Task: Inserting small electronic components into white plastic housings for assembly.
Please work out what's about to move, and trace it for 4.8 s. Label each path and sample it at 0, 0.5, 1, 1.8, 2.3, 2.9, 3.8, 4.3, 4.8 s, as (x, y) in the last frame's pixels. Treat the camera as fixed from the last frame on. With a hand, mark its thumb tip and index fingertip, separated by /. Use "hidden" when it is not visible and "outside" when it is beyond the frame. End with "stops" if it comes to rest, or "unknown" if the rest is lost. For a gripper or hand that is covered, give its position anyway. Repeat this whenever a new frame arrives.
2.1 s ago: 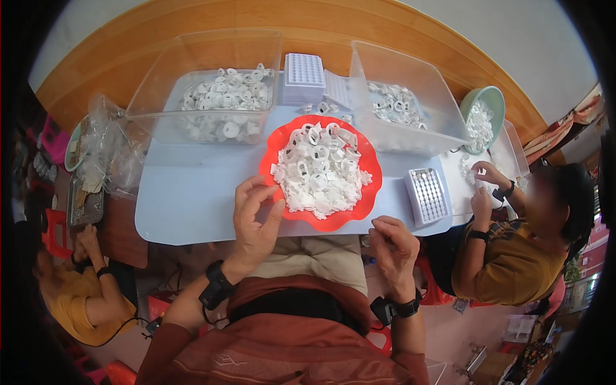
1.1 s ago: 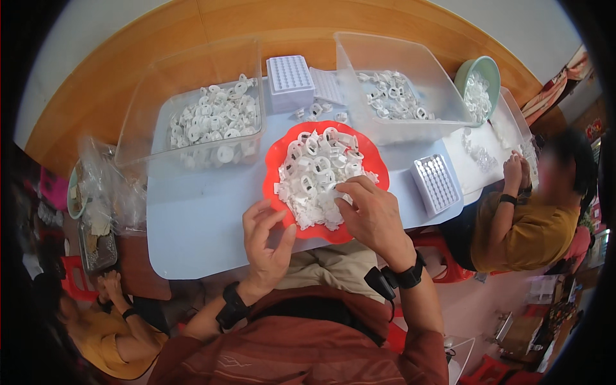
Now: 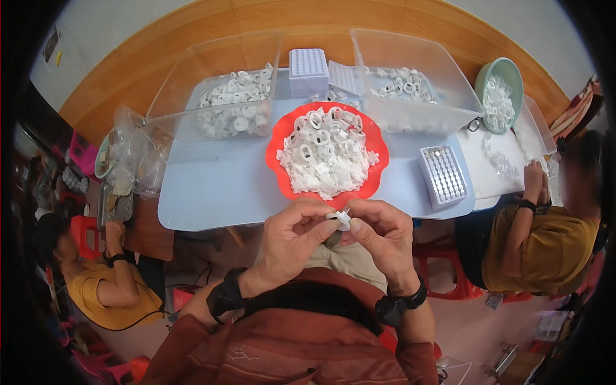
white oval plastic housing: (341, 219) (346, 218) (351, 223) (356, 233) (356, 236) (361, 240) stops
left hand: (332, 225)/(332, 210) (335, 228)/(341, 211) (339, 232)/(346, 222) (349, 249)/(352, 237) (349, 245)/(352, 235) (356, 245)/(360, 234) (355, 243)/(359, 233) (354, 248)/(358, 238) (354, 248)/(358, 239)
right hand: (353, 224)/(347, 204) (354, 226)/(351, 213) (349, 234)/(356, 214) (356, 241)/(366, 226) (377, 237)/(382, 227) (445, 162)/(445, 155) (444, 160)/(443, 155) (444, 158)/(442, 158) (446, 159)/(447, 159)

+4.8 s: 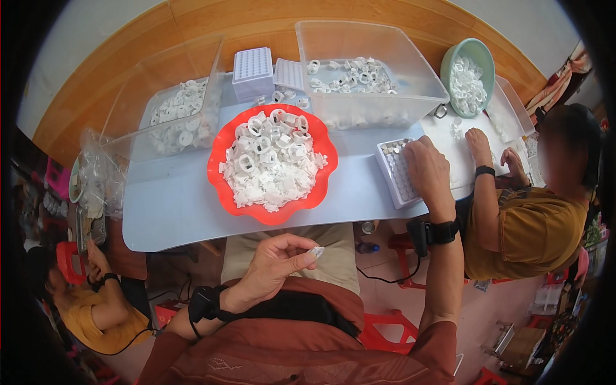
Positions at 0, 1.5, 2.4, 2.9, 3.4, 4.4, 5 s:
white oval plastic housing: (317, 251) (308, 240) (319, 258) (321, 259) (322, 257) (315, 249) (316, 246)
silver button cell battery: hidden (308, 242) (319, 257) (321, 257) (322, 256) hidden hidden
left hand: (309, 258)/(313, 248) (296, 243)/(303, 234) (308, 254)/(315, 249) (311, 258)/(318, 251) (311, 257)/(316, 250) (303, 246)/(310, 240) (304, 247)/(310, 240)
right hand: (408, 151)/(410, 151) (316, 251)/(316, 245) (327, 257)/(331, 249) (417, 148)/(413, 137) (416, 144)/(413, 142) (328, 254)/(325, 244) (324, 257)/(324, 251)

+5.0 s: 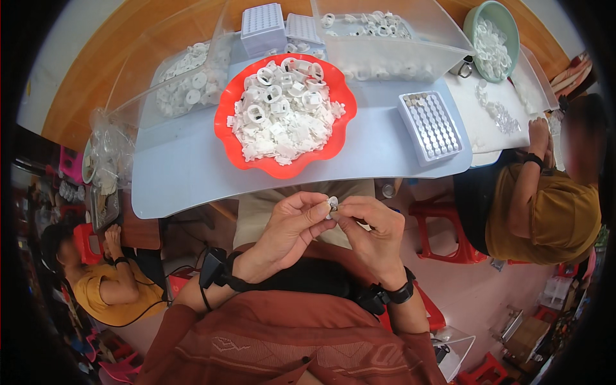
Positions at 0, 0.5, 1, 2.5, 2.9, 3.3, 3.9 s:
white oval plastic housing: (332, 205) (334, 205) (338, 210) (342, 209) (346, 212) (347, 217) (348, 223)
left hand: (319, 206)/(326, 198) (324, 211)/(328, 203) (330, 217)/(334, 207) (333, 215)/(339, 206) (337, 217)/(343, 209) (337, 221)/(344, 213) (342, 231)/(347, 221)
right hand: (340, 217)/(341, 210) (342, 218)/(342, 211) (343, 218)/(345, 212) (346, 219)/(350, 217) (346, 214)/(355, 210) (347, 222)/(351, 213) (351, 233)/(355, 217)

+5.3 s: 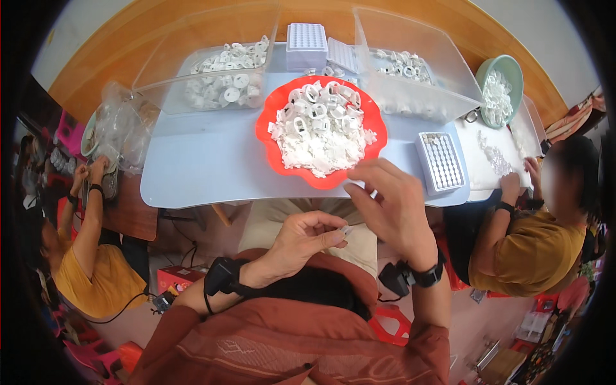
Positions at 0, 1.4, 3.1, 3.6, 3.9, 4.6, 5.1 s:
small white plastic cover: hidden hidden (383, 167) (380, 184) (368, 208) (348, 227) (349, 230)
left hand: (339, 235)/(345, 224) (326, 229)/(335, 221) (334, 229)/(342, 222) (337, 224)/(345, 217) (334, 219)/(343, 212) (336, 220)/(346, 213) (340, 222)/(350, 216)
right hand: (355, 188)/(355, 177) (332, 156)/(322, 151) (388, 169)/(384, 159) (383, 185)/(384, 180) (372, 210)/(371, 201) (355, 230)/(354, 222) (358, 234)/(358, 226)

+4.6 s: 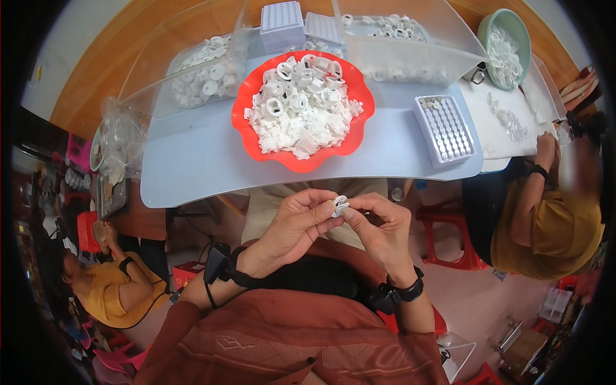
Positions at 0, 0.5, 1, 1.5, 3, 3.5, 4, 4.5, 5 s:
white oval plastic housing: (340, 204) (343, 207) (348, 208) (349, 208) (351, 218) (349, 215) (347, 212) (260, 150) hidden
small white plastic cover: (339, 211) (341, 214) (346, 214) (347, 214) (352, 219) (350, 216) (348, 213) hidden hidden
left hand: (325, 204)/(337, 195) (329, 206)/(341, 199) (332, 207)/(347, 199) (335, 209)/(348, 201) (346, 227)/(353, 214) (346, 224)/(351, 209) (342, 222)/(348, 206) (265, 164)/(262, 139) (201, 89)/(196, 67)
right hand: (347, 214)/(345, 204) (351, 218)/(350, 209) (355, 215)/(354, 208) (355, 216)/(354, 211) (356, 227)/(364, 212) (358, 224)/(363, 214) (352, 226)/(356, 218) stops

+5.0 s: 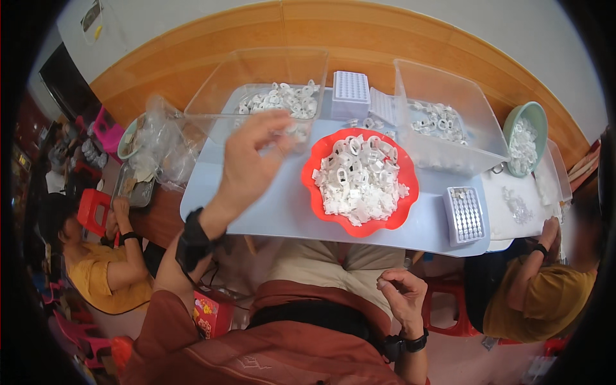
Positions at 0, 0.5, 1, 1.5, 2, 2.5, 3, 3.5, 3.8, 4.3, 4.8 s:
white oval plastic housing: (342, 175) (342, 175) (342, 175) (342, 175) (342, 175) (341, 176) (341, 177) (355, 204) (369, 229) (373, 238) (369, 240)
left hand: (291, 144)/(291, 122) outside/(385, 381) outside unknown
right hand: (381, 284)/(382, 279) (383, 286)/(384, 282) (398, 298)/(399, 294) (412, 296)/(414, 291) (416, 292)/(417, 288) (419, 294)/(420, 289) (418, 296)/(420, 292) (405, 269)/(406, 262) (378, 237)/(378, 225) (375, 250)/(377, 227) (362, 256)/(373, 227)

